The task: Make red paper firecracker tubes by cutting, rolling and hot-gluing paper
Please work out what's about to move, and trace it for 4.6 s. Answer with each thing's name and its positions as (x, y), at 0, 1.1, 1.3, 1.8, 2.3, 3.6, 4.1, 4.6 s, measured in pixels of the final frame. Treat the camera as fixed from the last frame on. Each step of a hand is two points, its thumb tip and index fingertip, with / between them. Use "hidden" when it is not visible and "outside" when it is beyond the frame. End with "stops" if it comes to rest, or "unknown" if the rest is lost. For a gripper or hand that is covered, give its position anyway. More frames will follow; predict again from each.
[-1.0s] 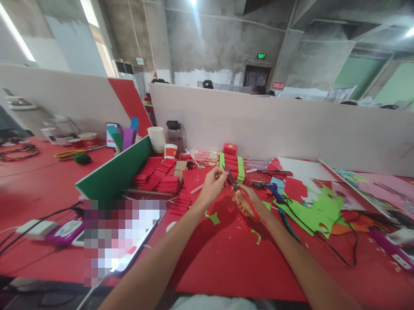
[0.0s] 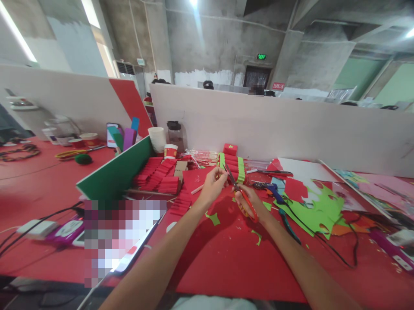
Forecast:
red and yellow handled scissors: (238, 189) (238, 190) (238, 190) (242, 191) (242, 190) (239, 190) (238, 190) (250, 183)
tiny paper cutout: (226, 173) (225, 173) (226, 173) (227, 175) (227, 176) (226, 173) (226, 173) (236, 186)
left hand: (228, 174)/(226, 177) (228, 174)/(226, 178) (228, 174)/(225, 178) (229, 177)/(226, 180) (229, 178)/(227, 181) (230, 175)/(225, 179) (230, 175)/(225, 179) (235, 187)/(234, 190)
right hand: (234, 193)/(230, 193) (234, 194)/(232, 195) (235, 193)/(233, 195) (241, 194)/(237, 198) (241, 194)/(241, 199) (237, 191)/(234, 197) (236, 192)/(234, 198) (239, 187)/(241, 182)

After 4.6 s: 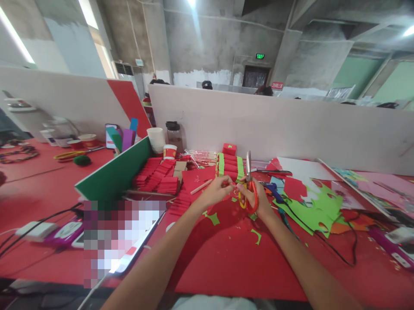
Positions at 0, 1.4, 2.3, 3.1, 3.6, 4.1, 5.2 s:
red and yellow handled scissors: (249, 183) (250, 181) (251, 181) (251, 181) (251, 181) hidden (237, 189)
tiny paper cutout: (235, 186) (236, 186) (236, 187) (236, 187) (236, 187) (224, 173) (228, 174)
left hand: (235, 187)/(233, 190) (236, 189)/(235, 192) (237, 188)/(236, 192) (236, 189)/(235, 192) (237, 188)/(236, 192) (229, 176)/(227, 180) (230, 176)/(227, 179)

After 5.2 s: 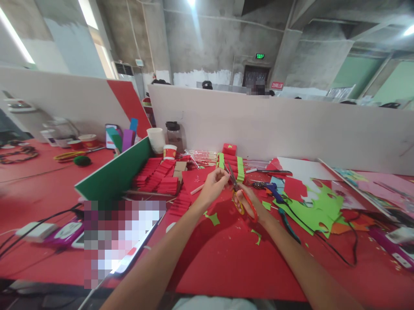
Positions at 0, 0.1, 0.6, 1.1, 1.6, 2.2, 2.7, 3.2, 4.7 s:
red and yellow handled scissors: (237, 189) (237, 189) (238, 189) (240, 186) (251, 181) (251, 181) (249, 182) (249, 181) (239, 190)
tiny paper cutout: (228, 174) (228, 174) (228, 174) (229, 176) (236, 184) (236, 185) (236, 187) (236, 187) (223, 173)
left hand: (230, 175)/(227, 179) (230, 176)/(227, 179) (230, 175)/(228, 179) (230, 177)/(229, 180) (236, 188)/(235, 190) (235, 189)/(236, 192) (235, 189)/(236, 192) (235, 188)/(236, 191) (225, 175)/(222, 179)
right hand: (236, 191)/(231, 195) (237, 191)/(231, 194) (236, 191)/(231, 194) (234, 191)/(234, 189) (239, 186)/(245, 178) (239, 187)/(243, 178) (237, 189)/(242, 179) (238, 188)/(242, 179) (237, 194)/(234, 197)

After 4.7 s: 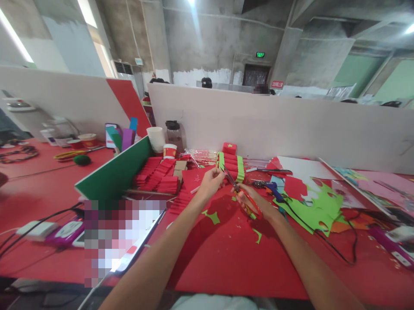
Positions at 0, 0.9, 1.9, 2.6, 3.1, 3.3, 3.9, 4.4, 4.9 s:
red and yellow handled scissors: (239, 189) (239, 189) (240, 190) (240, 189) (240, 189) (239, 189) (238, 188) (238, 188) (246, 183)
tiny paper cutout: (223, 172) (223, 172) (224, 172) (226, 174) (227, 173) (227, 173) (226, 173) (227, 173) (231, 178)
left hand: (225, 174)/(223, 178) (228, 176)/(225, 179) (228, 176)/(225, 179) (231, 176)/(226, 180) (230, 176)/(226, 181) (230, 176)/(226, 181) (228, 176)/(226, 180) (228, 176)/(226, 180) (232, 179)/(230, 185)
right hand: (237, 193)/(235, 196) (238, 191)/(236, 198) (238, 191)/(237, 198) (238, 190)/(236, 197) (237, 189)/(236, 196) (237, 189)/(235, 195) (234, 193)/(234, 195) (233, 194)/(233, 195) (236, 188)/(238, 184)

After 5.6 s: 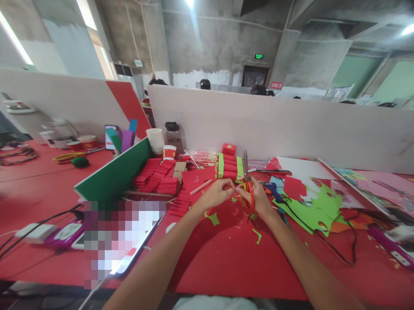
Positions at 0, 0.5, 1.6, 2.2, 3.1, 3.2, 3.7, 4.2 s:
red and yellow handled scissors: (247, 182) (250, 181) (242, 185) (239, 187) (239, 187) (239, 187) (255, 179) (293, 180)
tiny paper cutout: (235, 188) (236, 187) (230, 178) (223, 172) (223, 172) (223, 172) (223, 174) (221, 168)
left hand: (234, 190)/(234, 194) (238, 189)/(236, 192) (232, 179)/(229, 183) (227, 175)/(224, 179) (227, 175)/(224, 179) (227, 175)/(224, 179) (227, 177)/(225, 179) (228, 171)/(224, 174)
right hand: (237, 190)/(240, 179) (239, 188)/(243, 179) (238, 188)/(235, 186) (234, 192)/(232, 191) (233, 193)/(234, 194) (233, 193)/(234, 195) (246, 181)/(245, 180) (287, 186)/(287, 181)

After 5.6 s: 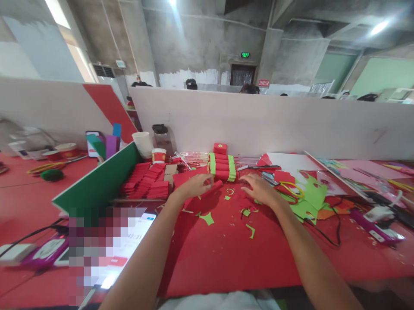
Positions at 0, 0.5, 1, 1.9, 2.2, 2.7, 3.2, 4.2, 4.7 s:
tiny paper cutout: (212, 181) (214, 178) (224, 183) (225, 185) (225, 185) (225, 185) (225, 185) (214, 178) (214, 179)
left hand: (213, 186)/(214, 187) (216, 181)/(214, 183) (222, 184)/(222, 187) (223, 188)/(223, 190) (222, 189)/(223, 190) (222, 190)/(223, 191) (224, 190)/(223, 192) (216, 181)/(212, 185) (218, 181)/(212, 185)
right hand: (243, 187)/(240, 181) (220, 188)/(217, 181) (226, 185)/(226, 187) (227, 187)/(227, 189) (226, 188)/(226, 190) (227, 187)/(227, 190) (226, 188)/(227, 190) (255, 177)/(257, 178) (261, 189)/(272, 192)

